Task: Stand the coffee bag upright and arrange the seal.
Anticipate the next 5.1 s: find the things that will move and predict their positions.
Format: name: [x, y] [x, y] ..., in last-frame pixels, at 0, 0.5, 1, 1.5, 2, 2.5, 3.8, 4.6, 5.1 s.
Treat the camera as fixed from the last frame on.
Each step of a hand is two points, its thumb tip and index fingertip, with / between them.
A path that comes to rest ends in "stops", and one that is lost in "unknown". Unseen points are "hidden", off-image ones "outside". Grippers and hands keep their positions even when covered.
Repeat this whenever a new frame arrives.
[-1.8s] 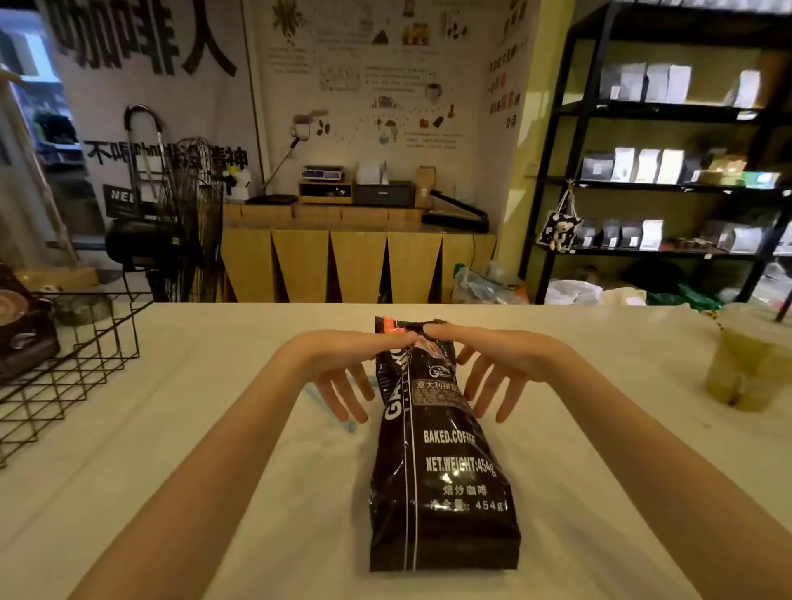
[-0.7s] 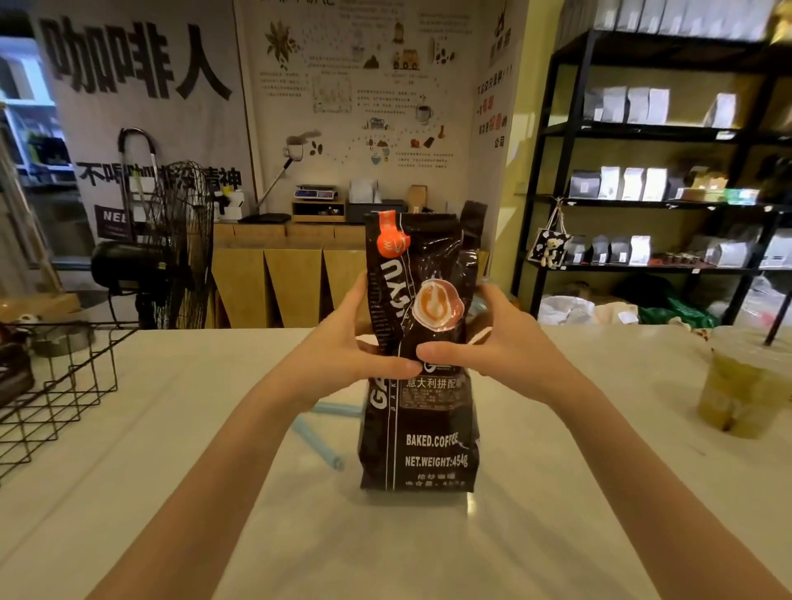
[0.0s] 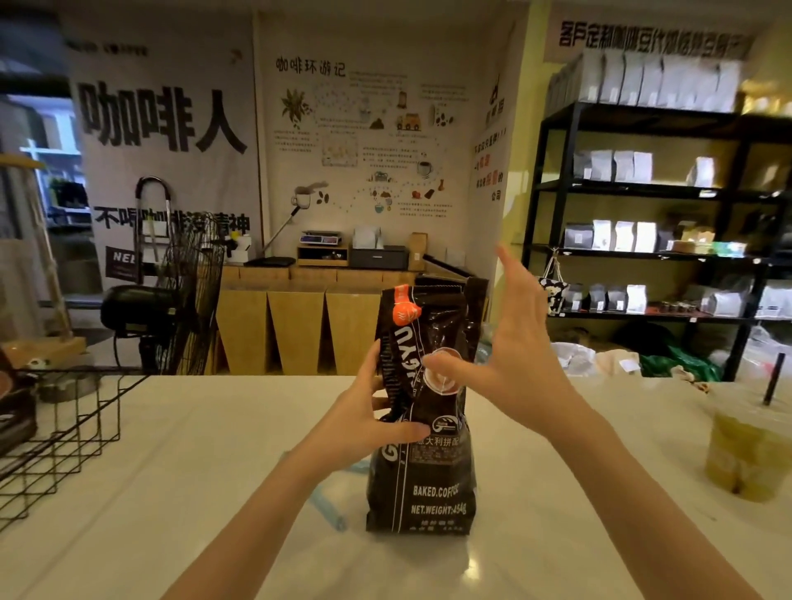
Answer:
dark brown coffee bag: [424, 412] [418, 414] [429, 424] [442, 436] [448, 440] [449, 435] [444, 440] [446, 435] [432, 431]
left hand: [433, 426]/[395, 327] [379, 403]/[398, 367] [402, 406]/[410, 401] [407, 410]/[424, 415] [441, 430]/[418, 403] [427, 420]/[424, 406] [424, 384]/[422, 387] [416, 392]/[416, 405] [401, 376]/[392, 374]
right hand: [419, 355]/[493, 240] [379, 342]/[381, 344] [393, 325]/[396, 330] [404, 329]/[405, 325] [410, 337]/[415, 329] [416, 332]/[416, 331] [387, 300]/[417, 314] [407, 277]/[411, 262] [456, 429]/[454, 404]

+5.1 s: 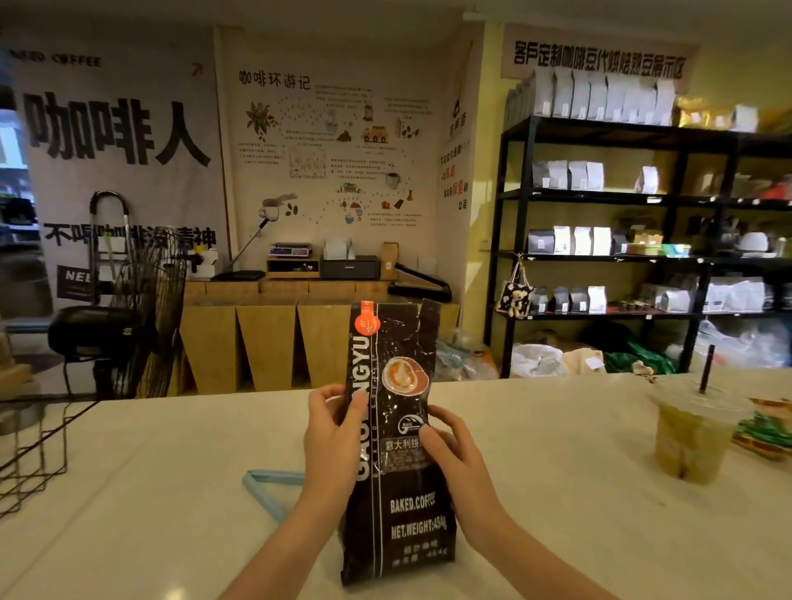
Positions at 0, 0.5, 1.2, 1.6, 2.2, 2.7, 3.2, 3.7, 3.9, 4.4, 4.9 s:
dark brown coffee bag: [396, 439] [389, 444] [385, 445] [385, 441] [362, 444] [371, 436] [382, 434] [377, 437] [376, 438] [377, 440] [376, 446]
left hand: [363, 387]/[355, 385] [456, 300]/[432, 288] [433, 261]/[418, 297] [448, 253]/[426, 293] [421, 255]/[393, 305] [439, 259]/[412, 303] [386, 356]/[337, 326] [372, 387]/[362, 380] [362, 385]/[361, 380] [352, 354]/[360, 357] [341, 354]/[335, 335]
right hand: [417, 435]/[418, 411] [411, 435]/[412, 423] [422, 438]/[421, 448] [431, 415]/[415, 412] [402, 417]/[381, 428] [401, 394]/[387, 384] [387, 400]/[391, 380] [385, 396]/[388, 383] [384, 393]/[384, 387] [399, 364]/[395, 362] [398, 361]/[395, 347]

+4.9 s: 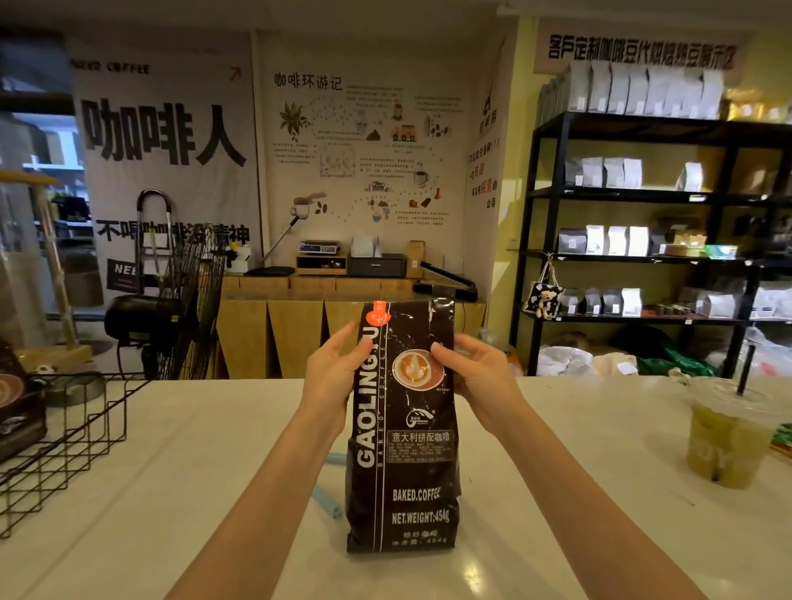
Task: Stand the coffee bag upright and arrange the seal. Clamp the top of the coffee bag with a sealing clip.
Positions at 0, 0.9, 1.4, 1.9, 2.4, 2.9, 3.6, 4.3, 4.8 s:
dark brown coffee bag: [405, 427] [407, 445] [409, 449] [409, 446] [405, 456] stops
light blue sealing clip: [327, 489] [327, 489] [327, 489] [327, 489] [327, 489] [311, 471] [363, 334] [393, 363] [386, 350]
left hand: [373, 339]/[367, 322] [387, 345]/[392, 340] [389, 349]/[391, 357] [385, 340]/[398, 354] [362, 338]/[384, 355] [290, 475]/[300, 461] [329, 368]/[335, 361] [358, 357]/[358, 336] [351, 363]/[350, 346]
right hand: [427, 347]/[424, 334] [436, 349]/[429, 328] [438, 346]/[433, 346] [437, 340]/[428, 344] [429, 344]/[419, 351] [431, 345]/[423, 351] [432, 347]/[424, 353] [433, 346]/[423, 352] [440, 345]/[428, 343]

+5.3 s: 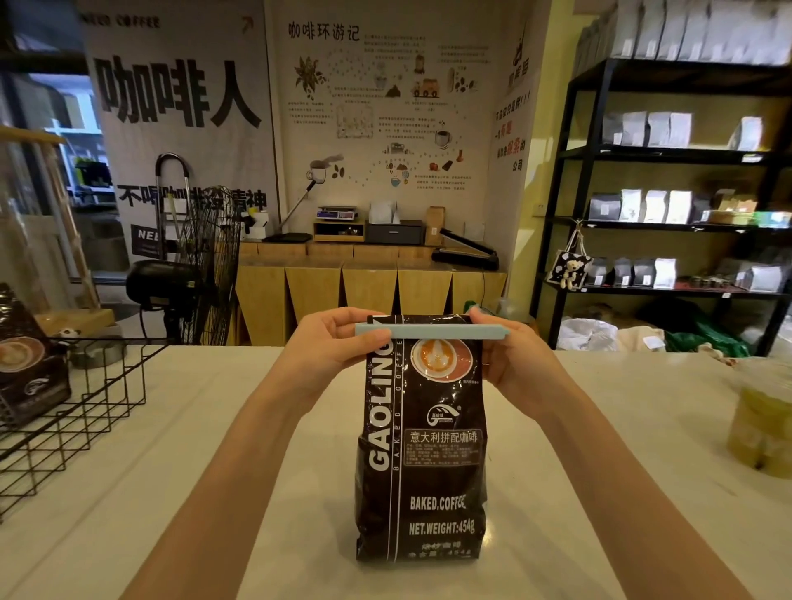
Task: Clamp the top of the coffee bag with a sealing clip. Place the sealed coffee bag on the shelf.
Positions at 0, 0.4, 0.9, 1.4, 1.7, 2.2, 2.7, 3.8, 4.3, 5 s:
dark brown coffee bag: [423, 438] [423, 442] [421, 442] [421, 442] [424, 446] [425, 451] [424, 451] [342, 366] outside outside
light blue sealing clip: [431, 332] [432, 333] [433, 334] [444, 336] [446, 336] [449, 341] [447, 345] [336, 267] outside outside
left hand: [389, 337]/[389, 321] [392, 337]/[394, 316] [389, 338]/[391, 318] [456, 325]/[463, 276] [493, 342]/[489, 322] [489, 336]/[496, 318] [475, 346]/[462, 275] [342, 363]/[313, 331] outside outside
right hand: [465, 308]/[453, 324] [493, 287]/[449, 286] [476, 338]/[474, 321] [476, 335]/[477, 325] [484, 341]/[483, 330] [494, 346]/[482, 328] [491, 341]/[482, 330] [355, 360]/[360, 347] outside/[28, 264] outside

